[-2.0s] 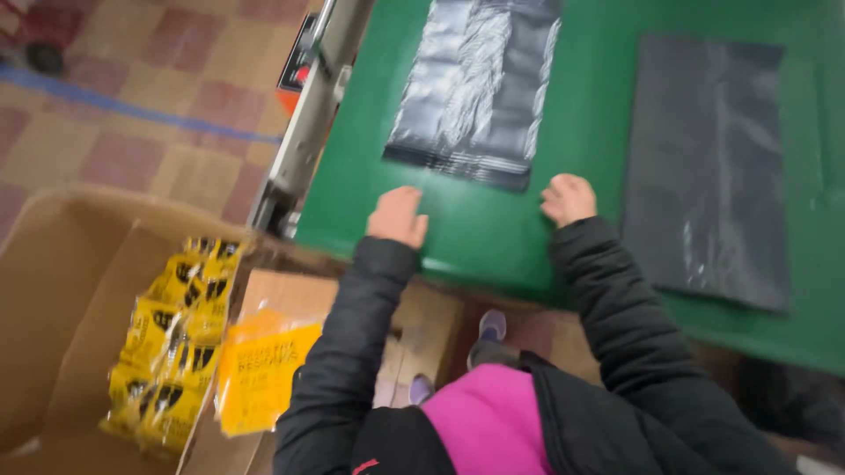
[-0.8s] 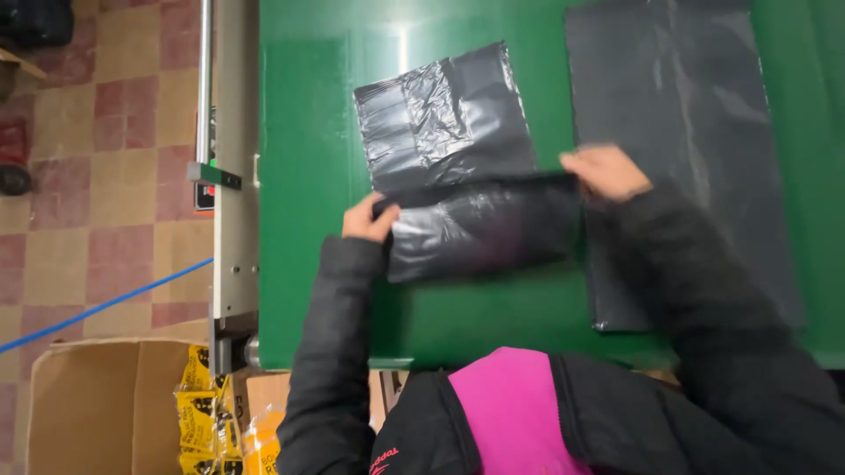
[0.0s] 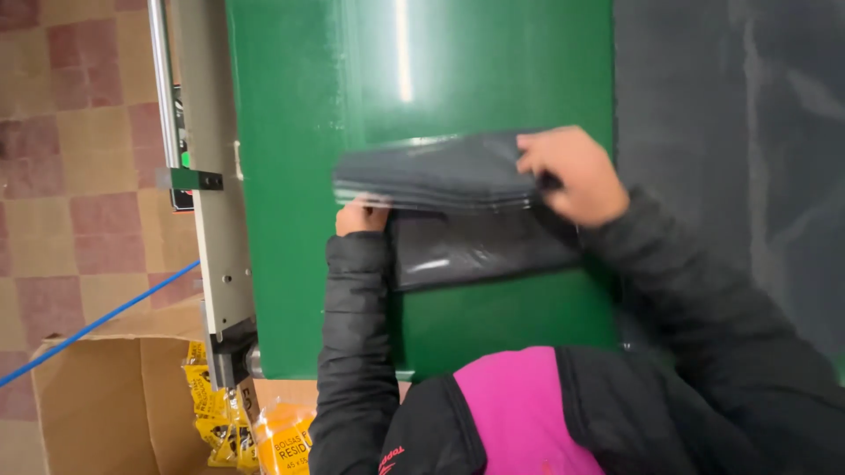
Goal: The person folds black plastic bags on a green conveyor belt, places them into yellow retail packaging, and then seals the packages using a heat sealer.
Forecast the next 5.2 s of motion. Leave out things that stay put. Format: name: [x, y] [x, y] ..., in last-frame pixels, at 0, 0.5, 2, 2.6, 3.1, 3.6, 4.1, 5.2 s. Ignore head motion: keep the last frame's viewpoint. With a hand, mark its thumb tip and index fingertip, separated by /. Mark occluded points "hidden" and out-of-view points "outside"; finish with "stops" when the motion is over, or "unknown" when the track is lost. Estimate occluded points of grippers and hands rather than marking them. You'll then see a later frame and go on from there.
black plastic bag stack: [462, 211] [478, 233] [492, 288] stops
black plastic bag stack: [733, 145] [733, 145] [674, 166] [732, 221] [632, 182] [640, 189] [703, 258] [774, 316]
left hand: [389, 200]/[381, 199] [473, 207]/[464, 173] [653, 388]/[671, 348] [676, 366]/[677, 351] [620, 232]/[616, 214] [602, 214]/[579, 219] [693, 308]/[674, 284] [778, 335]/[772, 322]
right hand: [546, 186]/[528, 169] [444, 228]/[454, 177] [786, 299]/outside outside [756, 125]/[826, 108] [819, 100]/[836, 80] outside [788, 323]/[839, 288]

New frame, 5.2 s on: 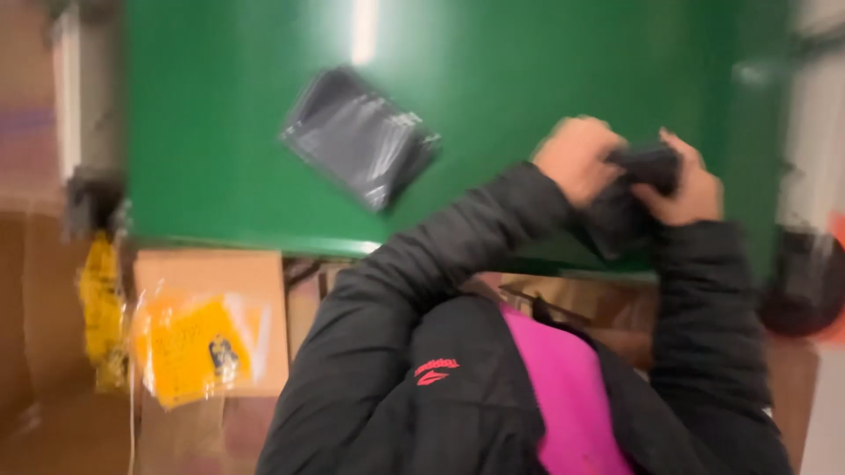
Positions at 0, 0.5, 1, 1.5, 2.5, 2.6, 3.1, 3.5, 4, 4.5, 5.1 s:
black plastic bag stack: [359, 139] [359, 139] [359, 139] [359, 139] [359, 139] [359, 139] [359, 139] [359, 139] [397, 121] [420, 126] [437, 140]
black plastic bag stack: [631, 198] [619, 218] [609, 234] [600, 249] [547, 227] [539, 225] [532, 209] [555, 199] hidden hidden hidden
yellow retail package: hidden [205, 341] [186, 340] [533, 105] [519, 81] [528, 81] [536, 92] [550, 135] [548, 149] [544, 155] [544, 155]
left hand: [610, 164]/[607, 153] [259, 311]/[250, 314] [212, 305]/[219, 303] [530, 163]/[530, 155] [567, 163]/[565, 142] [572, 159]/[574, 150] [488, 161]/[481, 156] [499, 180]/[489, 179] [349, 84]/[331, 65] [269, 228]/[269, 224] [232, 329]/[233, 328]

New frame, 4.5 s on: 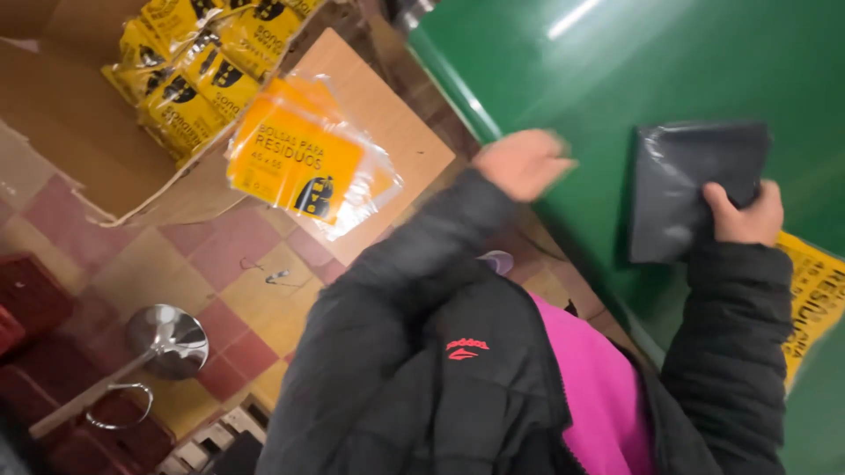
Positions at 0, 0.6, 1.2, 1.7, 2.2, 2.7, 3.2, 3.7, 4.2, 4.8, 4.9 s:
black plastic bag stack: [693, 187] [690, 209] [639, 306] [621, 258] [613, 232] [585, 253] hidden hidden hidden hidden hidden
yellow retail package: [812, 303] [812, 303] [812, 303] [812, 303] [812, 303] [812, 303] [812, 303] [812, 303] [782, 309] outside outside
yellow retail package: [301, 164] [295, 161] [727, 133] [730, 124] [754, 137] [682, 196] outside [824, 319] [824, 331] outside outside
left hand: [564, 167]/[556, 159] [336, 172]/[334, 171] [677, 202]/[686, 189] [679, 207]/[689, 185] [646, 184]/[651, 165] [570, 209]/[570, 207] [844, 231]/outside [793, 339]/[834, 307] [775, 362]/[837, 321] outside outside
right hand: [707, 194]/[737, 186] [700, 224]/[711, 222] [689, 332]/[697, 309] [669, 281]/[675, 273] [687, 223]/[695, 221] [671, 268]/[663, 271] outside [776, 366]/[770, 371] [789, 381]/[786, 380] outside outside

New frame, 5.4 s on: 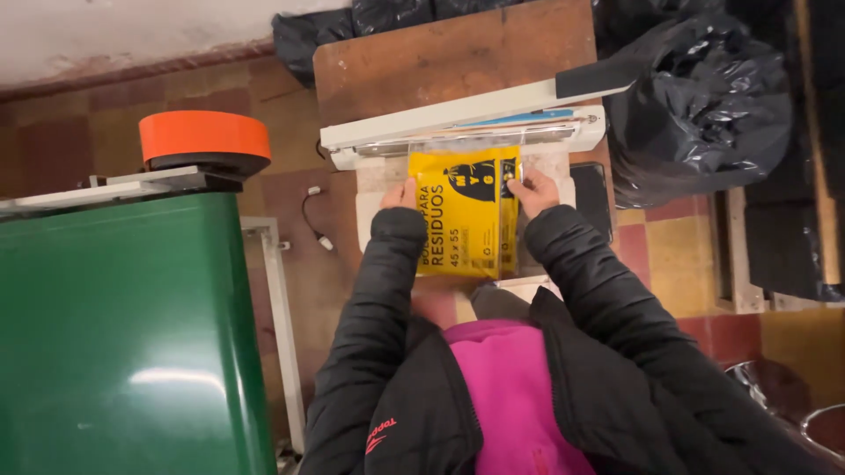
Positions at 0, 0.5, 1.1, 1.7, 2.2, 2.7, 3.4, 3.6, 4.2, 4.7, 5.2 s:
yellow retail package: [502, 211] [508, 185] stops
yellow retail package: [456, 211] [417, 194] [422, 183] [416, 182] [407, 160] [407, 160] [407, 160] [407, 160] [419, 177] [420, 186] [418, 191]
white heat sealer arm: [475, 108] [475, 108] [487, 92] [461, 123] [453, 119] [442, 116] [452, 120] [455, 119] [465, 114] [468, 116] [473, 113]
left hand: [410, 181]/[414, 185] [387, 160]/[374, 169] [398, 161]/[375, 152] [456, 209]/[442, 202] [318, 257]/[279, 225] unknown
right hand: [510, 182]/[509, 173] [542, 159]/[545, 146] [522, 89]/[538, 77] [495, 106]/[512, 97] [493, 107]/[508, 97] [487, 99]/[505, 91] [497, 109]/[508, 100] stops

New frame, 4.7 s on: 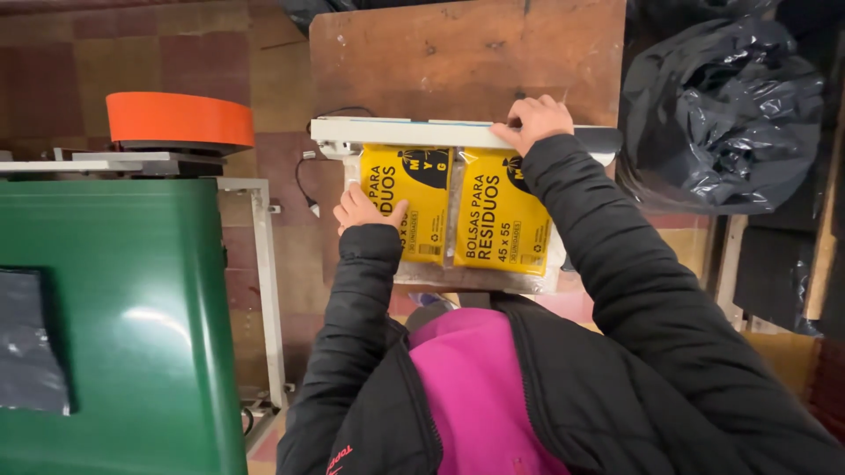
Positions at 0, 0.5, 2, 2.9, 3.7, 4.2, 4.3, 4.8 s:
yellow retail package: [503, 212] [503, 212] [432, 266] outside outside hidden hidden hidden
yellow retail package: [404, 206] [404, 204] [292, 360] outside outside hidden hidden hidden
white heat sealer arm: [465, 135] [472, 134] [452, 166] hidden hidden hidden hidden hidden
left hand: [405, 205]/[354, 182] [402, 200]/[361, 183] [315, 362]/[292, 362] outside outside outside outside outside
right hand: [495, 129]/[514, 126] [492, 128]/[513, 125] [455, 270]/[442, 254] outside outside outside outside [131, 435]/[130, 423]

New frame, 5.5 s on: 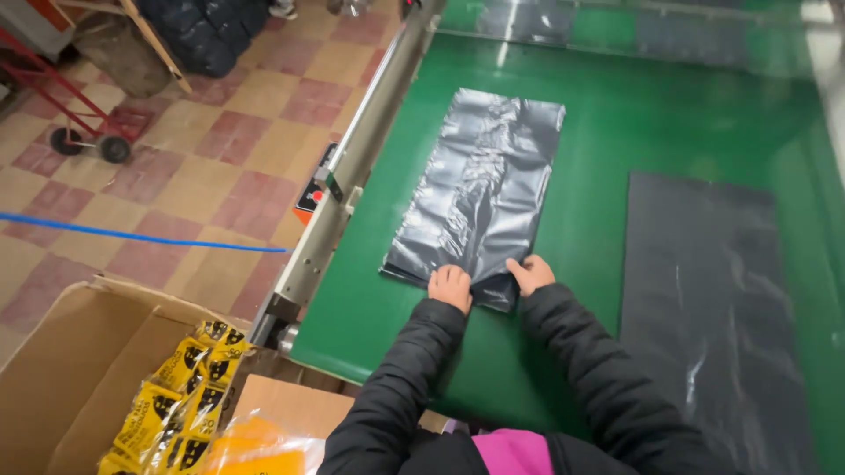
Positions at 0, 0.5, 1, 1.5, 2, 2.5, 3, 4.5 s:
black plastic bag stack: [478, 195] [488, 221] [522, 239] [520, 242] [510, 279] [513, 282] [519, 308] [490, 300]
black plastic bag stack: [713, 317] [713, 317] [713, 317] [713, 317] [713, 317] [713, 317] [713, 317] [684, 331]
left hand: [469, 291]/[467, 275] [431, 308]/[433, 291] [471, 246]/[464, 241] [455, 243]/[448, 243] [441, 243]/[438, 240] [496, 273]/[492, 240] [478, 352]/[474, 345] [647, 419]/[648, 411]
right hand: [508, 259]/[518, 266] [533, 306]/[532, 283] [595, 222]/[599, 214] [566, 195]/[576, 182] [568, 320]/[564, 293] [513, 282]/[531, 249] [492, 358]/[490, 328] outside

